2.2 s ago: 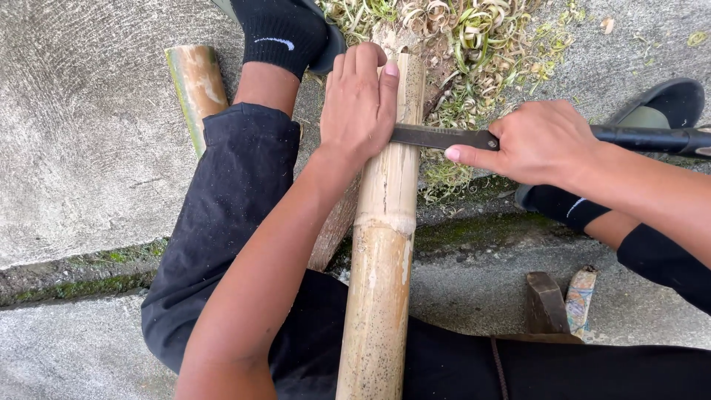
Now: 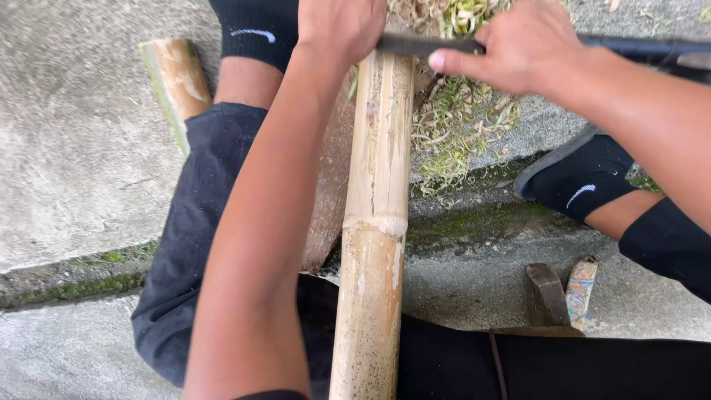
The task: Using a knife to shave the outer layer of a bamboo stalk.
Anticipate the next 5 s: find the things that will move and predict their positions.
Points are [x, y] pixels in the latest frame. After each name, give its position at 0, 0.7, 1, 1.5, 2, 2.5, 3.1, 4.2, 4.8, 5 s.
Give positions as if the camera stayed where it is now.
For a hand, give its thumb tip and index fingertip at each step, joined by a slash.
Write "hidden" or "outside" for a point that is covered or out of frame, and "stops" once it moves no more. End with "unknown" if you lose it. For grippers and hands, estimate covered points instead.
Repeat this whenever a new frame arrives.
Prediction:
long knife with black handle: [467, 47] [460, 207] [458, 210] [458, 201] [458, 182] [459, 168] [457, 156] [464, 98] [463, 82] [462, 75]
right hand: [435, 73]/[500, 75] [440, 235]/[486, 217] [440, 236]/[489, 219] [440, 229]/[490, 216] [440, 210]/[503, 204] [441, 198]/[506, 194] [439, 183]/[508, 179] [443, 122]/[507, 124] [442, 106]/[499, 104] [443, 99]/[504, 99]

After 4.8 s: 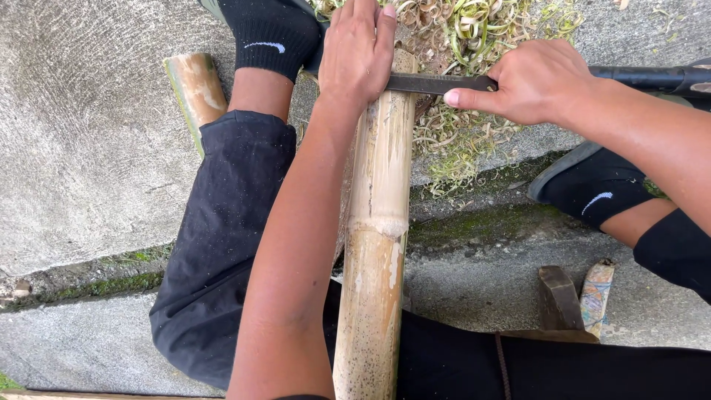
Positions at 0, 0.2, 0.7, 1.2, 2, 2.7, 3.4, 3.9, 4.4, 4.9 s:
long knife with black handle: [475, 84] [475, 77] [476, 60] [478, 60] [476, 193] [475, 180] [477, 186] [477, 176] [478, 172] [477, 170]
right hand: [454, 109]/[515, 107] [455, 102]/[519, 101] [456, 85]/[520, 82] [457, 87]/[518, 87] [460, 214]/[510, 201] [456, 207]/[511, 201] [458, 211]/[516, 207] [459, 202]/[519, 197] [458, 199]/[521, 195] [458, 194]/[521, 193]

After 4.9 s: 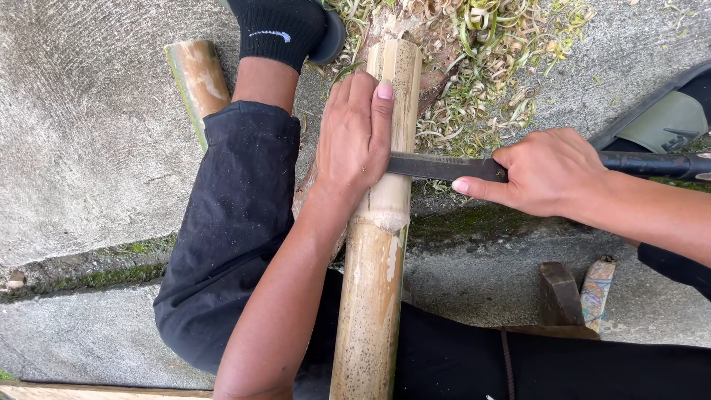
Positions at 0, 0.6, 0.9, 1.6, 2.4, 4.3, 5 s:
long knife with black handle: [482, 170] [481, 160] [482, 155] [481, 141] [483, 106] [489, 114] [468, 167]
left hand: [385, 85]/[377, 100] [376, 76]/[372, 94] [376, 70]/[371, 91] [376, 57]/[372, 79] [382, 18]/[375, 41] [409, 6]/[389, 7] [375, 101]/[365, 106]
right hand: [462, 193]/[526, 193] [460, 186]/[528, 181] [459, 180]/[526, 179] [460, 167]/[529, 169] [461, 131]/[529, 131] [465, 134]/[523, 148] [443, 189]/[507, 182]

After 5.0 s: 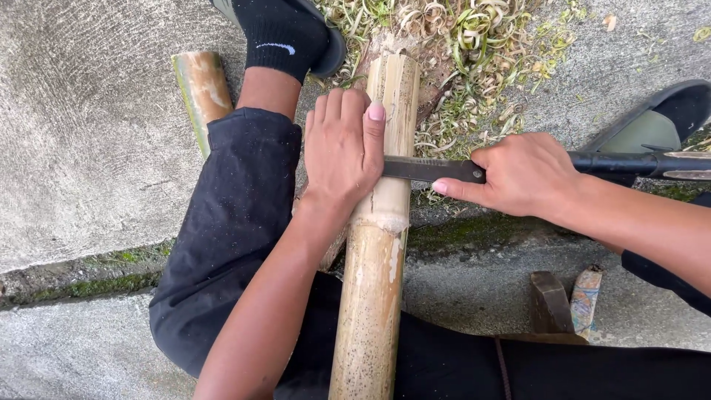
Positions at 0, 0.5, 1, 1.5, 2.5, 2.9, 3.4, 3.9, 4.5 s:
long knife with black handle: [464, 171] [464, 155] [466, 151] [465, 150] [467, 110] [467, 85] [471, 68] [476, 75] [472, 142]
left hand: [378, 105]/[368, 111] [381, 91]/[370, 103] [387, 84]/[372, 98] [387, 80]/[372, 94] [387, 37]/[373, 54] [389, 12]/[375, 23] [388, 8]/[385, 10] unknown
right hand: [440, 194]/[500, 188] [442, 180]/[503, 176] [444, 173]/[503, 170] [444, 172]/[507, 173] [447, 134]/[509, 132] [447, 109]/[511, 109] [451, 89]/[508, 90] [451, 99]/[510, 102] [449, 162]/[509, 167]

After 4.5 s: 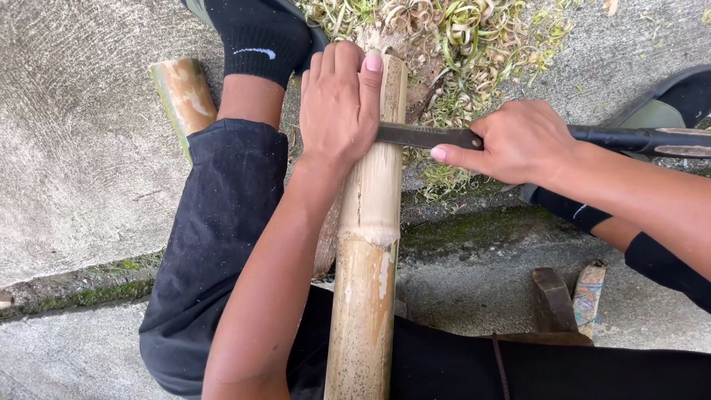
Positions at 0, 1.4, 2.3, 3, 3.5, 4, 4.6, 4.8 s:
long knife with black handle: [461, 139] [469, 75] [604, 9] [478, 180] [446, 184] [443, 175] [442, 144] [442, 131]
long partly shaved bamboo stalk: [368, 239] [368, 239] [377, 249] [376, 223] stops
right hand: [439, 160]/[502, 163] [443, 101]/[508, 103] [625, 47]/[690, 55] [461, 193]/[515, 188] [427, 207]/[478, 185] [423, 199]/[478, 183] [424, 167]/[486, 154] [424, 154]/[487, 140]

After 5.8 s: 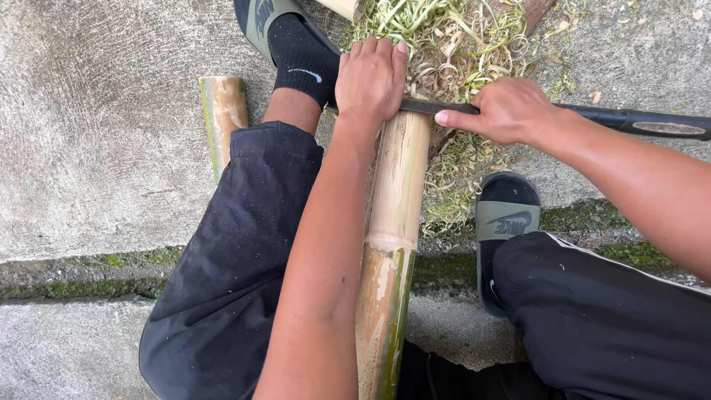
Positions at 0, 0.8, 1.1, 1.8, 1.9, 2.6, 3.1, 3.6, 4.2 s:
long knife with black handle: [462, 109] [462, 216] [463, 216] [463, 202] [463, 200] [463, 169] [464, 149] [465, 122] [463, 97]
left hand: [401, 44]/[391, 55] [408, 155]/[394, 157] [402, 150]/[393, 154] [397, 136]/[386, 147] [397, 135]/[386, 144] [397, 104]/[386, 117] [400, 83]/[388, 96] [401, 54]/[389, 69] [399, 38]/[386, 48]
right hand: [442, 125]/[500, 130] [441, 234]/[484, 232] [441, 234]/[486, 233] [439, 221]/[489, 219] [439, 219]/[492, 219] [441, 191]/[499, 193] [442, 171]/[496, 174] [442, 141]/[501, 145] [440, 117]/[500, 123]

